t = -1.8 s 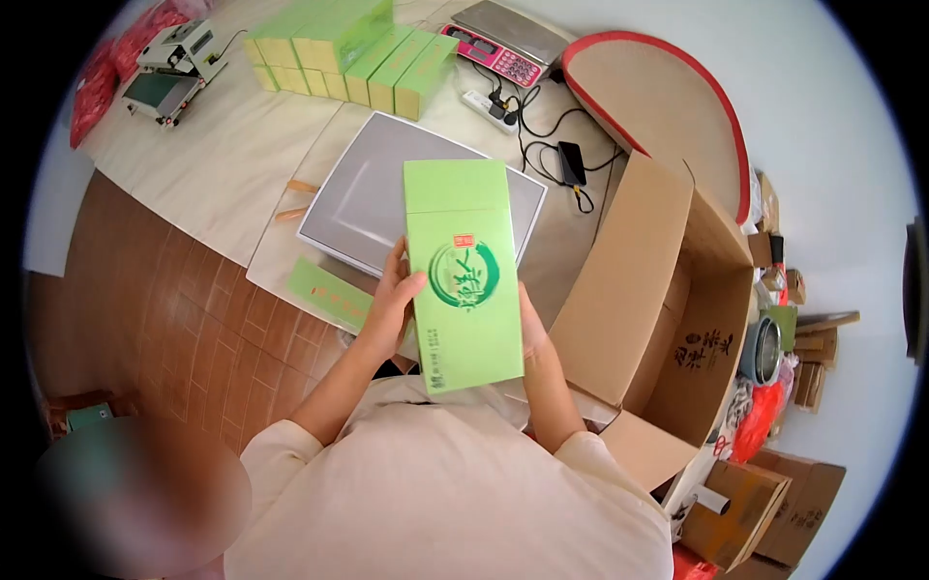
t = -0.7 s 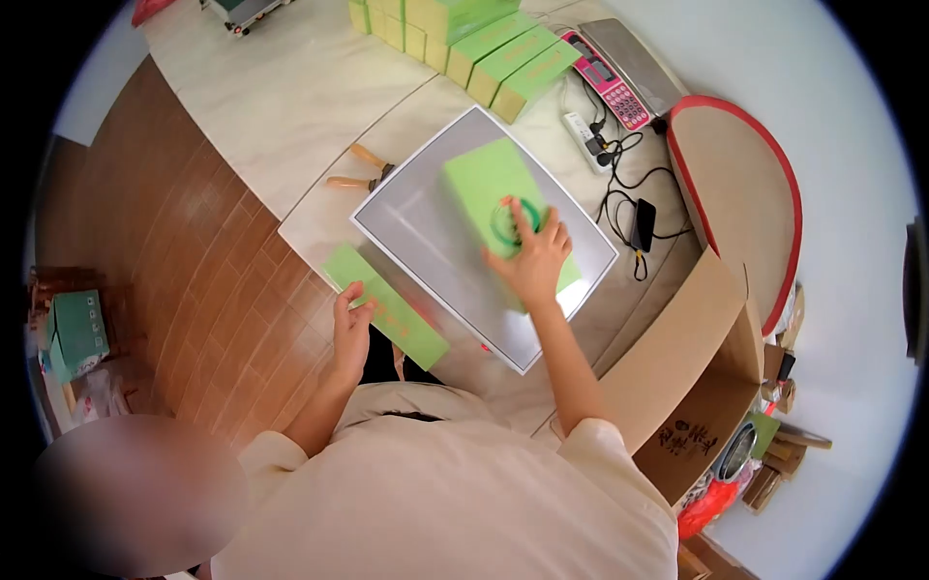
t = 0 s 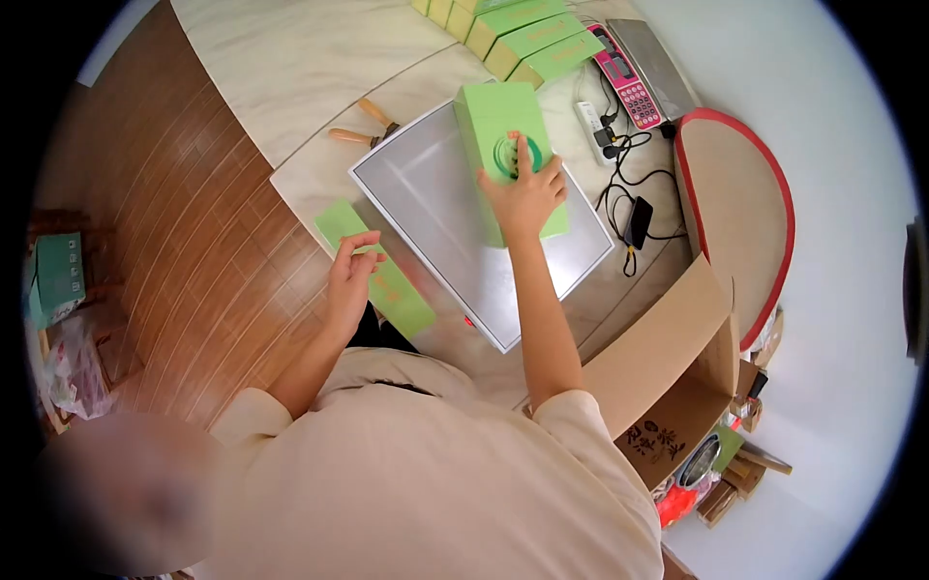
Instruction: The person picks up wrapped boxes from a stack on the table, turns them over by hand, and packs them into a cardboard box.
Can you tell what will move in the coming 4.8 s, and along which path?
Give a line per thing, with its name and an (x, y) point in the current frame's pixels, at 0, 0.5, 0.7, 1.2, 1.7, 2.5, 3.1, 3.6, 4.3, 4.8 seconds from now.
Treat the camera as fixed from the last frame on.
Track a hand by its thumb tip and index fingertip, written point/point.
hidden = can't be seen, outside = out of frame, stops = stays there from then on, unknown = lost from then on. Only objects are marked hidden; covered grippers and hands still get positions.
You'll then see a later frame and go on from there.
green wrapped tea box: (511, 159) (499, 314) (516, 299) (486, 169) (567, 331) (677, 421) (678, 404) (674, 392) (669, 403) (669, 403)
green wrapped tea box: (380, 273) (380, 273) (380, 273) (380, 273) (380, 273) (380, 273) (380, 273) (380, 273) (354, 256) (381, 272)
left hand: (370, 254)/(377, 237) (428, 254)/(434, 231) (477, 264)/(480, 235) (398, 255)/(406, 240) (526, 307)/(530, 261) (641, 445)/(662, 396) (622, 432)/(636, 411) (627, 437)/(634, 421) (399, 356)/(408, 363) (318, 325)/(326, 329)
right hand: (486, 174)/(522, 139) (476, 350)/(510, 302) (482, 330)/(512, 278) (460, 195)/(506, 150) (612, 383)/(583, 337) (663, 471)/(670, 449) (669, 413)/(683, 419) (675, 391)/(691, 400) (362, 295)/(361, 252) (406, 284)/(418, 230)

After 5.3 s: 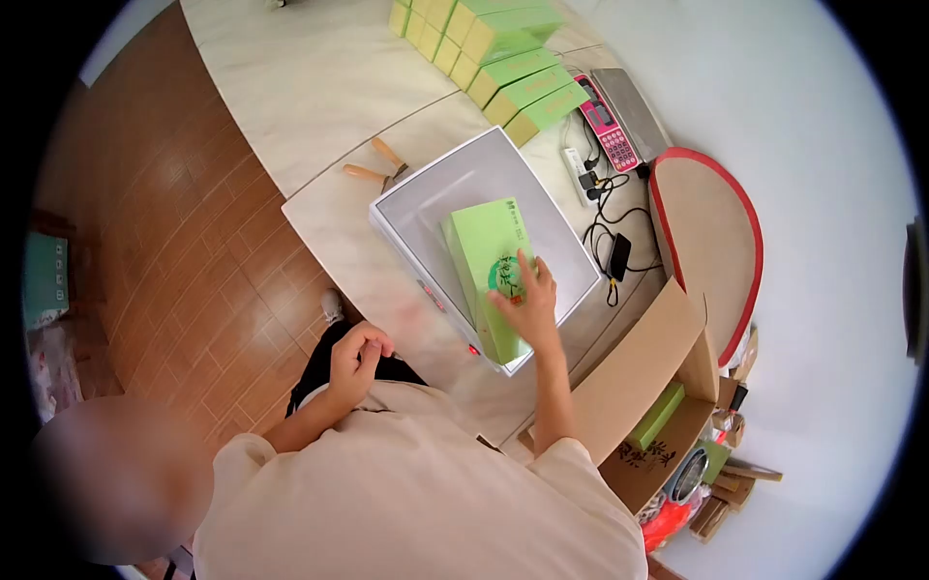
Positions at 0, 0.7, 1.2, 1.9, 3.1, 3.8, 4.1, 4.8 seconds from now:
green wrapped tea box: (493, 278) (537, 207) (503, 250) (521, 264) (534, 328) (525, 315) (552, 293) (484, 204)
left hand: (376, 338)/(384, 344) (388, 299)/(398, 304) (425, 285)/(431, 267) (495, 236)/(488, 199) (523, 312)/(515, 300) (495, 279)/(518, 279) (475, 259)/(480, 240) (359, 291)/(368, 283)
right hand: (495, 294)/(520, 255) (521, 219)/(549, 183) (483, 273)/(504, 227) (493, 288)/(509, 238) (587, 351)/(553, 331) (575, 340)/(537, 318) (524, 318)/(580, 276) (457, 210)/(501, 178)

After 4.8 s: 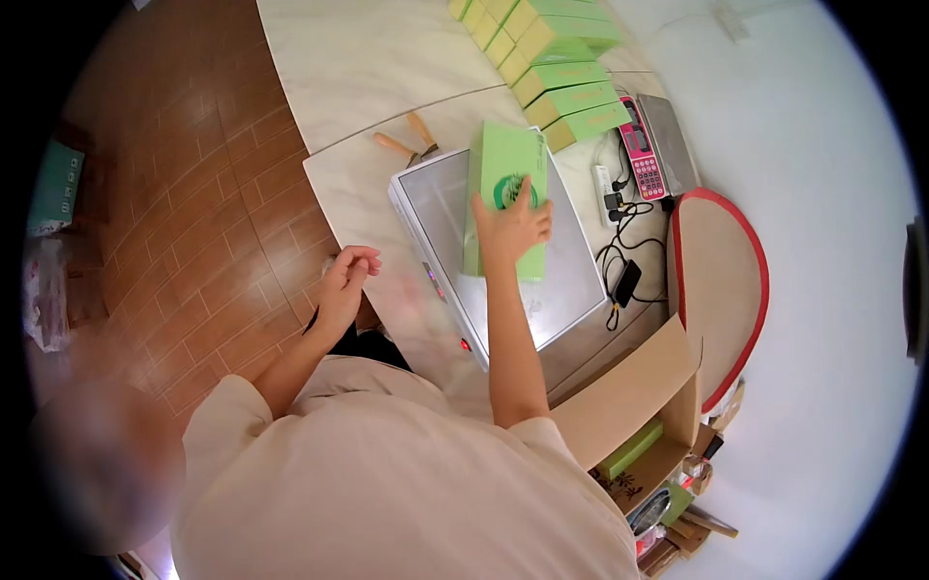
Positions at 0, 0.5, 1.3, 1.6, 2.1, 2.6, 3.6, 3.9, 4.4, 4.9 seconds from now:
green wrapped tea box: (508, 200) (478, 269) (529, 298) (506, 294) (527, 229) (548, 207) (626, 454) (668, 466) (637, 434) (649, 435)
left hand: (364, 261)/(375, 254) (449, 246)/(447, 222) (523, 292)/(485, 254) (429, 234)/(426, 213) (389, 254)/(396, 247) (365, 270)/(375, 265) (599, 467)/(625, 422) (568, 428)/(574, 424) (564, 345)/(561, 341) (543, 300)/(546, 299)
right hand: (480, 200)/(531, 178) (539, 272)/(499, 251) (499, 326)/(577, 294) (482, 325)/(532, 275) (506, 253)/(536, 206) (531, 215)/(568, 179) (616, 493)/(616, 474) (654, 483)/(662, 490) (625, 439)/(637, 445) (659, 433)/(671, 439)

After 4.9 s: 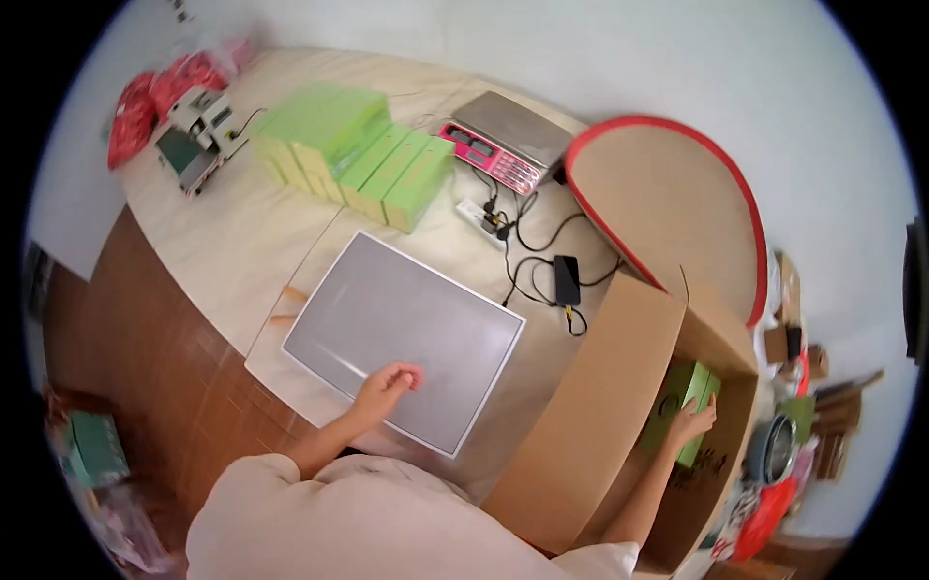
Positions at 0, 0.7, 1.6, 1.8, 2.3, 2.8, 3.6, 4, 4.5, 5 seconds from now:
pair of green wrapped tea boxes: (341, 135) (341, 135) (348, 132) (344, 128) (344, 156) (375, 337) (384, 345) (388, 348) (400, 361) (388, 341)
left hand: (411, 377)/(421, 373) (269, 173)/(271, 168) (331, 117)/(331, 124) (327, 105)/(339, 117) (327, 188)/(302, 160) (396, 401)/(357, 361) (292, 294)/(294, 275) (339, 292)/(345, 282) (341, 302)/(359, 312) (335, 293)/(359, 309)
right hand: (695, 395)/(715, 391) (393, 204)/(400, 186) (364, 126)/(361, 133) (365, 121)/(364, 135) (380, 147)/(392, 162) (398, 314)/(401, 299) (497, 342)/(499, 328) (461, 372)/(486, 352) (489, 383)/(499, 360) (471, 352)/(492, 333)

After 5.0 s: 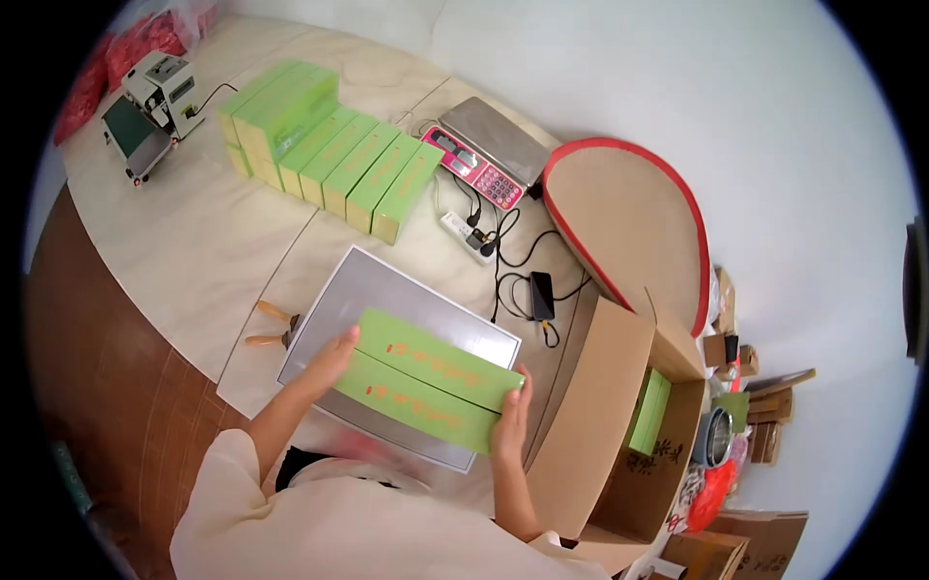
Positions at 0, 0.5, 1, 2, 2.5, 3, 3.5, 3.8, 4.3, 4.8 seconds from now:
pair of green wrapped tea boxes: (428, 381) (359, 345) (445, 376) (387, 359) (377, 363) (398, 383) (453, 393) (461, 399) (455, 395) (454, 394)
left hand: (357, 329)/(374, 340) (283, 293)/(300, 303) (391, 320)/(389, 310) (326, 304)/(337, 307) (319, 407)/(312, 384) (382, 383)/(348, 346) (369, 406)/(384, 357) (410, 336)/(420, 305) (434, 320)/(444, 318) (436, 318)/(446, 317)
right hand: (521, 390)/(523, 367) (443, 346)/(446, 329) (521, 393)/(518, 377) (463, 367)/(478, 352) (405, 297)/(404, 294) (401, 361)/(424, 298) (503, 445)/(502, 409) (530, 386)/(534, 357) (511, 367)/(510, 349) (508, 363)/(507, 345)

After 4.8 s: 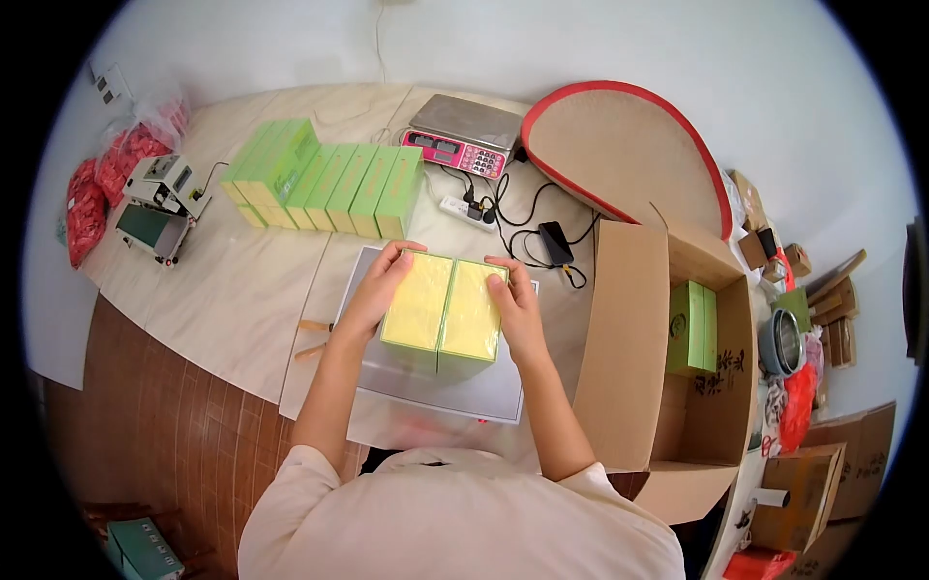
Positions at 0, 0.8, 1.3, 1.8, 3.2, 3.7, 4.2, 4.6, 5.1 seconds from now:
pair of green wrapped tea boxes: (444, 313) (445, 312) (448, 304) (412, 329) (460, 341) (434, 329) (369, 331) (455, 343) (427, 325)
left hand: (412, 253)/(424, 253) (410, 252)/(424, 254) (382, 308)/(407, 319) (436, 377)/(374, 361) (393, 301)/(406, 309) (364, 298)/(379, 308) (292, 300)/(310, 312) (393, 296)/(402, 297) (363, 277)/(375, 288)
right hand: (490, 277)/(488, 264) (495, 273)/(487, 270) (478, 305)/(473, 302) (434, 274)/(417, 280) (549, 324)/(535, 314) (511, 303)/(508, 296) (444, 305)/(441, 294) (536, 340)/(531, 332) (502, 322)/(503, 314)

